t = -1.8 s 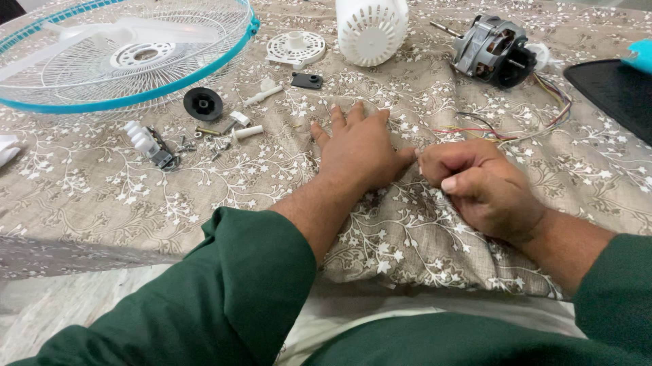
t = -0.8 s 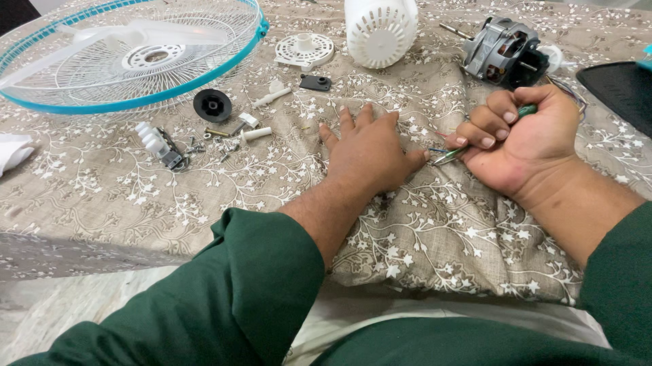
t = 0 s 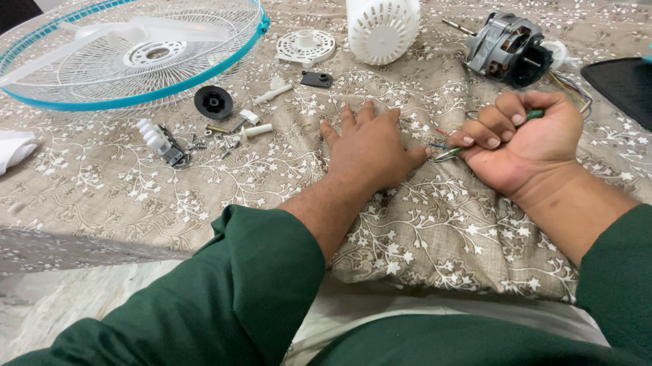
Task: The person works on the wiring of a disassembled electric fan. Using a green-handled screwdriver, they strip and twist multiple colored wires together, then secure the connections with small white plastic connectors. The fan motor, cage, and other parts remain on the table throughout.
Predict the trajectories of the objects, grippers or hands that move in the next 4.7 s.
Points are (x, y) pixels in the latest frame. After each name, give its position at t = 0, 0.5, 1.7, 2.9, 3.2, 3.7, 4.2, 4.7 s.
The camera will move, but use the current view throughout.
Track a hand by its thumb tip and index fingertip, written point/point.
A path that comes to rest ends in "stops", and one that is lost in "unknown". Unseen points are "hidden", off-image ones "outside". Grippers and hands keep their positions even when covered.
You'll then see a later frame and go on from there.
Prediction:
green-handled screwdriver: (489, 133) (487, 133) (449, 123) (476, 151) (471, 157) (476, 163) (468, 172) (479, 155)
bundle of colored motor wires: (586, 105) (586, 105) (586, 105) (586, 105) (580, 131) (597, 136) (594, 143) (587, 136)
left hand: (424, 157)/(391, 113) (424, 156)/(390, 111) (421, 154)/(392, 111) (423, 153)/(398, 110) (423, 159)/(426, 152) (436, 163)/(426, 156) (435, 160)/(425, 150) (436, 153)/(421, 153)
right hand: (528, 92)/(525, 120) (525, 90)/(521, 119) (458, 63)/(472, 93) (444, 160)/(448, 146) (446, 165)/(451, 154) (449, 164)/(453, 149) (446, 168)/(449, 161) (450, 148)/(463, 164)

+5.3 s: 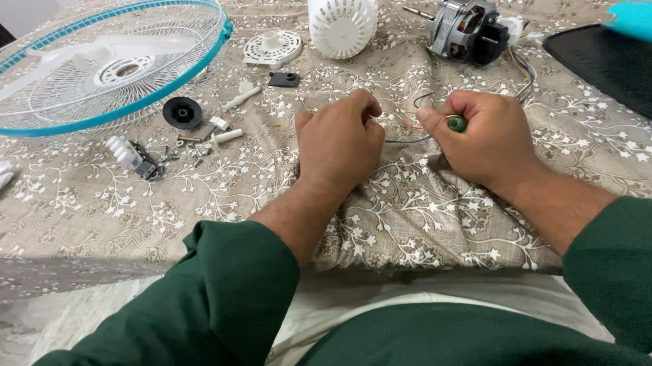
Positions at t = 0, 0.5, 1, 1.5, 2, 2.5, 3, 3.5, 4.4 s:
green-handled screwdriver: (455, 125) (463, 125) (458, 126) (470, 107) (481, 109) (467, 79) (435, 98) (432, 98) (427, 102)
bundle of colored motor wires: (521, 94) (530, 94) (527, 98) (433, 125) (440, 120) (421, 131) (517, 95) (514, 95) (511, 97)
left hand: (374, 123)/(375, 118) (353, 102)/(322, 65) (403, 124)/(396, 121) (389, 146)/(391, 137) (391, 140)/(387, 142) (390, 151)/(384, 148) (389, 150)/(384, 145) (385, 140)/(363, 94) (392, 141)/(365, 91)
right hand: (425, 114)/(446, 137) (424, 115)/(441, 125) (422, 120)/(429, 121) (440, 108)/(457, 106) (439, 139)/(458, 114) (503, 3)/(480, 48) (454, 41)/(444, 76) (448, 43)/(435, 78) (448, 44)/(446, 84)

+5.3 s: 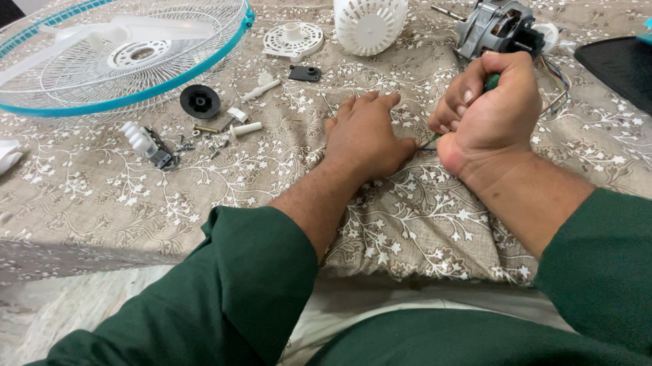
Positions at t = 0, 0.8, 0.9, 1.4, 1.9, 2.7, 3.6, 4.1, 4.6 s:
green-handled screwdriver: (461, 112) (444, 105) (448, 110) (471, 113) (467, 113) (451, 110) (460, 106) (452, 108) (446, 108)
bundle of colored motor wires: (550, 109) (540, 113) (541, 114) (563, 98) (558, 104) (545, 114) (549, 110) (545, 113) (541, 117)
right hand: (491, 54)/(483, 96) (460, 49)/(459, 91) (471, 49)/(469, 91) (513, 51)/(502, 92) (502, 51)/(494, 93) (466, 52)/(467, 93) (486, 46)/(481, 88) (475, 51)/(472, 94) (454, 64)/(451, 103)

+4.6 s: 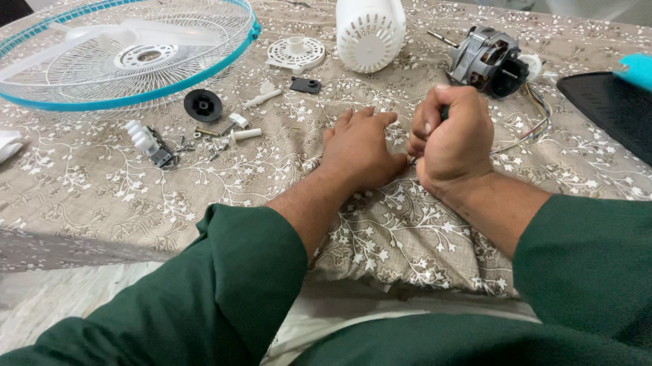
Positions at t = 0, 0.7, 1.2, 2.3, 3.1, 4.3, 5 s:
green-handled screwdriver: (436, 126) (448, 128) (453, 129) (444, 135) (452, 132) hidden hidden
bundle of colored motor wires: (522, 139) (528, 134) (532, 131) (524, 135) (533, 131) (530, 130) (535, 126)
right hand: (444, 87)/(441, 122) (473, 76)/(465, 112) (483, 77)/(475, 114) (462, 97)/(453, 132) (480, 82)/(472, 117) (436, 60)/(439, 93) (431, 63)/(428, 90)

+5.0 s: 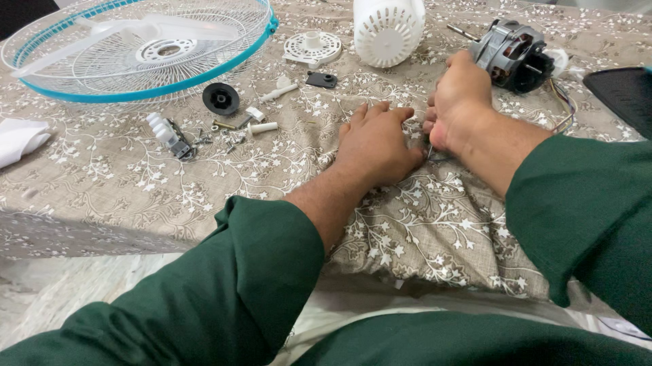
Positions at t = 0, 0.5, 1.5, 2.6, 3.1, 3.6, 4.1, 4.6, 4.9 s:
green-handled screwdriver: hidden (485, 88) outside stops
bundle of colored motor wires: (562, 121) (473, 143) (576, 131) (577, 130) (577, 130) (575, 129) (584, 127) (516, 135) (529, 147)
left hand: (419, 156)/(408, 110) (420, 150)/(409, 110) (441, 144)/(435, 139) (472, 146)/(452, 147) (471, 146)/(452, 150) (471, 149)/(449, 148) (457, 134)/(448, 136) (438, 130)/(430, 131) (384, 113)/(375, 119)
right hand: (453, 55)/(449, 83) (510, 30)/(491, 57) (469, 156)/(467, 132) (474, 142)/(481, 152) (481, 137)/(481, 150) (488, 136)/(491, 151) (506, 107)/(509, 147) (479, 127)/(486, 128) (517, 116)/(520, 121)

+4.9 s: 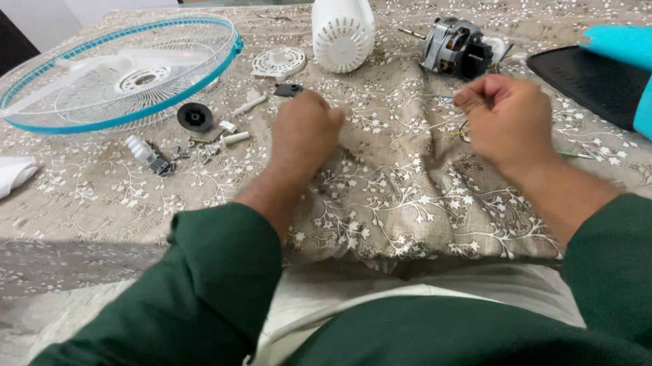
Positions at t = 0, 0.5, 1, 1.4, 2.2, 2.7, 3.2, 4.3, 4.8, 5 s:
bundle of colored motor wires: (467, 124) (466, 122) (466, 106) (453, 123) (466, 105) (415, 136) (414, 138) (424, 141) stops
left hand: (335, 109)/(330, 116) (242, 77)/(224, 64) (435, 112)/(411, 107) (431, 103)/(424, 101) (392, 90)/(400, 102) (408, 109)/(412, 119) (412, 117)/(413, 125) (416, 123)/(417, 131) stops
right hand: (451, 98)/(456, 101) (463, 87)/(461, 96) (489, 60)/(479, 71) (457, 86)/(451, 97) (409, 149)/(398, 124) (423, 115)/(413, 89) (426, 103)/(430, 122) (455, 78)/(445, 120) (423, 120)/(431, 118) (427, 112)/(432, 134)

